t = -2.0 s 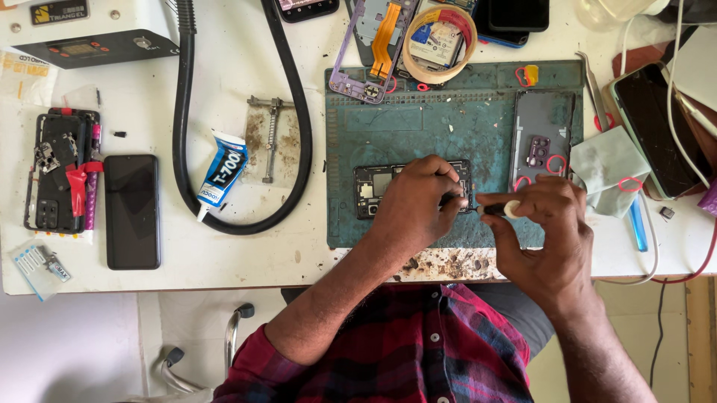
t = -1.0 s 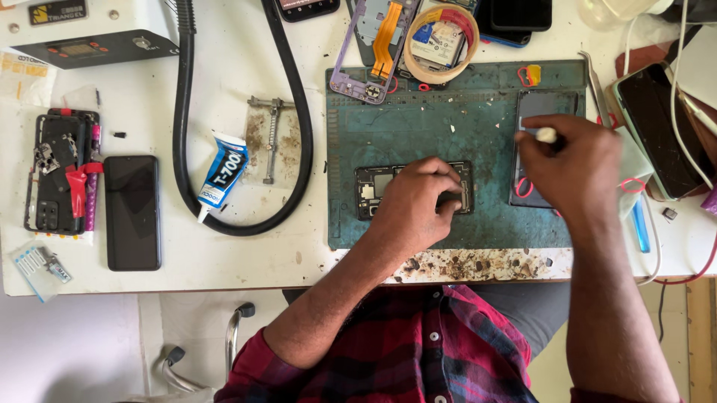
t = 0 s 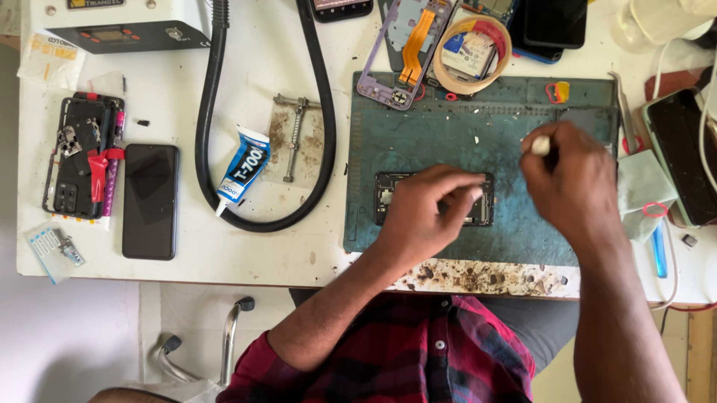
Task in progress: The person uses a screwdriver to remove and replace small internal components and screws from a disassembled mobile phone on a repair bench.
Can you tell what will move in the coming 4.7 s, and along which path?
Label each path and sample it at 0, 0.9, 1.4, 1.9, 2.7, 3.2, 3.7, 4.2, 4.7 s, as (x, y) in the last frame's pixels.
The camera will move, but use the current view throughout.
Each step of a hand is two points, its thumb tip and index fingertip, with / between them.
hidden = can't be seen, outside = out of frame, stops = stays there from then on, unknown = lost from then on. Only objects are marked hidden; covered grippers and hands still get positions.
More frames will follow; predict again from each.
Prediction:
black and cream precision screwdriver: (542, 149) (545, 195) (581, 207) (582, 210) (562, 187) (531, 187) (525, 190) (525, 182) (524, 190)
left hand: (479, 197)/(481, 182) (480, 205)/(482, 212) (478, 202)/(488, 204) (479, 204)/(487, 211) (479, 199)/(484, 196) (460, 216)/(484, 196) (468, 212)/(484, 189) (489, 223)/(484, 181) (488, 224)/(484, 182)
right hand: (531, 151)/(538, 143) (510, 207)/(542, 168) (580, 202)/(645, 208) (576, 206)/(642, 213) (542, 193)/(624, 190) (514, 191)/(568, 186) (501, 196)/(554, 186) (500, 190)/(556, 170) (500, 195)/(555, 183)

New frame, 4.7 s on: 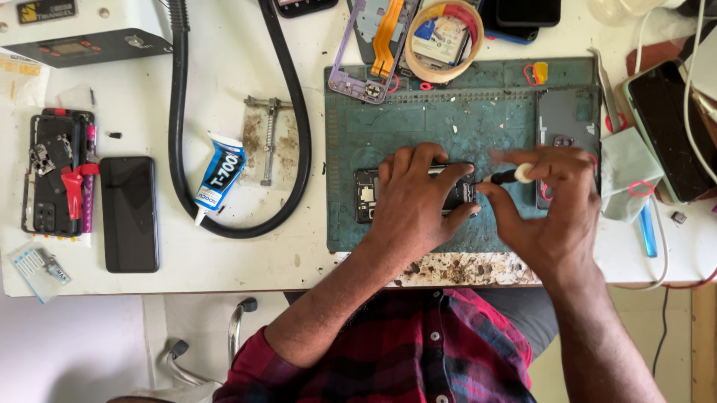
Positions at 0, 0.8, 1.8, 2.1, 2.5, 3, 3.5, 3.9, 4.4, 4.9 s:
black and cream precision screwdriver: (505, 177) (680, 176) (670, 182) (667, 184) (621, 166) (581, 171) (576, 172) (548, 144) (501, 156) (509, 147)
left hand: (474, 212)/(467, 169) (494, 115)/(492, 112) (517, 110)/(512, 104) (519, 118)/(516, 104) (472, 147)/(470, 132) (474, 175)/(480, 158) (471, 171)/(478, 156) (479, 168)/(487, 140) (469, 170)/(474, 144) (454, 159)/(468, 144)
right hand: (482, 183)/(536, 168) (659, 171)/(681, 169) (652, 183)/outside (649, 186)/outside (594, 166)/(677, 153) (554, 170)/(657, 150) (550, 165)/(652, 161) (527, 152)/(592, 140) (489, 158)/(527, 152) (491, 155)/(538, 133)

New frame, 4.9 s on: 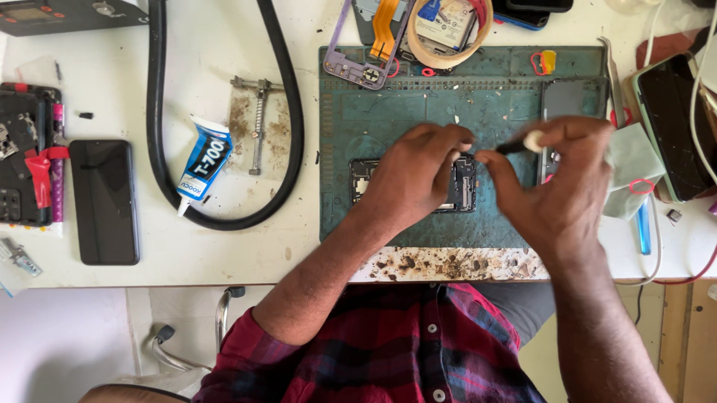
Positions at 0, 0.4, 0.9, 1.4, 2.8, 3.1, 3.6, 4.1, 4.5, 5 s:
black and cream precision screwdriver: (513, 147) (519, 146) (518, 153) (644, 136) (645, 179) (605, 183) (566, 166) (494, 213) (489, 237) (503, 224)
left hand: (452, 155)/(468, 140) (442, 151)/(463, 134) (440, 156)/(462, 142) (475, 189)/(466, 164) (487, 161)/(456, 157) (478, 166)/(440, 168) (469, 181)/(441, 184) (449, 218)/(454, 211) (448, 215)/(456, 209) (431, 198)/(437, 187)
right hand: (492, 154)/(545, 134) (499, 156)/(557, 132) (491, 157)/(548, 142) (607, 140)/(697, 133) (629, 169)/outside (585, 168)/(689, 187) (535, 180)/(629, 171) (481, 213)/(527, 216) (470, 229)/(513, 248) (474, 221)/(536, 227)

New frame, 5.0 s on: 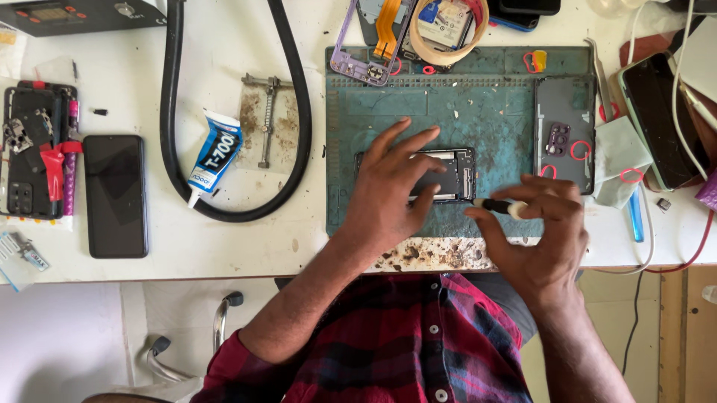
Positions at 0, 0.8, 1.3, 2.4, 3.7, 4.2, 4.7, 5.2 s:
black and cream precision screwdriver: (497, 206) (495, 197) (513, 194) (564, 181) (523, 197) (520, 196) (507, 194) (506, 197)
left hand: (429, 189)/(435, 177) (425, 189)/(425, 165) (432, 193)/(437, 163) (463, 208)/(465, 194) stops
right hand: (470, 207)/(527, 205) (484, 201)/(522, 197) (492, 202)/(551, 195) (543, 183)/(612, 184) (503, 200)/(562, 198) (502, 201)/(557, 197) (491, 195)/(539, 195) (488, 196)/(537, 198)

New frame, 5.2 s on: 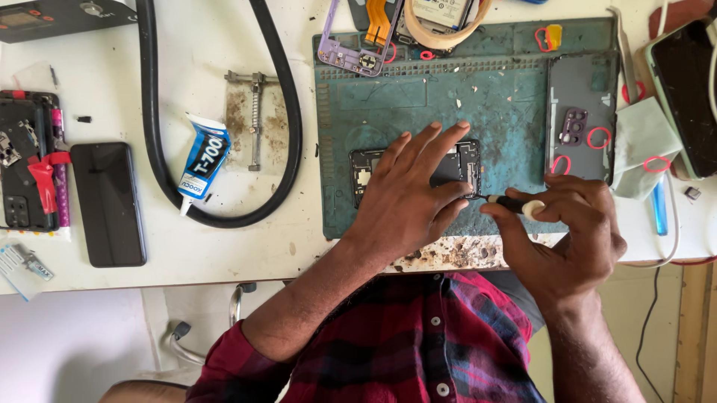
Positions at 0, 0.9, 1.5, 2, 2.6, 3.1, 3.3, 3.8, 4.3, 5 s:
black and cream precision screwdriver: (510, 204) (487, 200) (533, 191) (477, 243) (503, 202) (549, 167) (540, 216) (594, 168) (561, 151) (547, 170)
left hand: (463, 209)/(461, 196) (461, 208)/(458, 194) (450, 217)/(465, 179) (419, 213)/(430, 141) (419, 170)/(405, 112) (398, 196)/(428, 129) (411, 198)/(430, 125) (431, 206)/(443, 137) (434, 206)/(437, 145) (433, 186)/(435, 167)
right hand: (490, 200)/(545, 206) (473, 208)/(518, 205) (509, 199)/(563, 191) (465, 247)/(449, 227) (479, 200)/(485, 144) (513, 173)/(522, 132) (504, 218)/(507, 195) (566, 154)/(569, 148) (560, 157)/(561, 146) (540, 167)/(548, 155)

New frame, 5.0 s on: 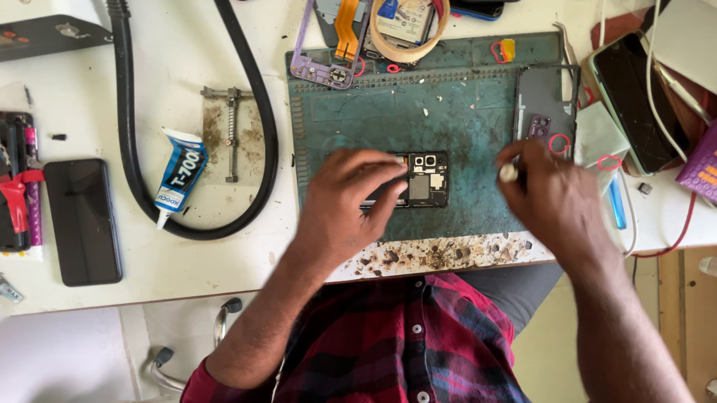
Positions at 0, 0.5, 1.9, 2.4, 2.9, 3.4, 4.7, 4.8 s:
black and cream precision screwdriver: (512, 172) (495, 211) (544, 205) (497, 173) (465, 196) (468, 194) (478, 183) (472, 181)
left hand: (404, 190)/(405, 171) (439, 201)/(449, 195) (442, 208)/(451, 208) (440, 199)/(446, 185) (434, 202)/(438, 187) (436, 201)/(442, 185) (437, 203)/(433, 183) (438, 200)/(432, 184)
right hand: (505, 170)/(512, 158) (461, 200)/(462, 190) (510, 195)/(619, 198) (481, 184)/(538, 167) (454, 194)/(480, 198) (452, 191)/(487, 200) (456, 184)/(504, 174) (462, 186)/(501, 179)

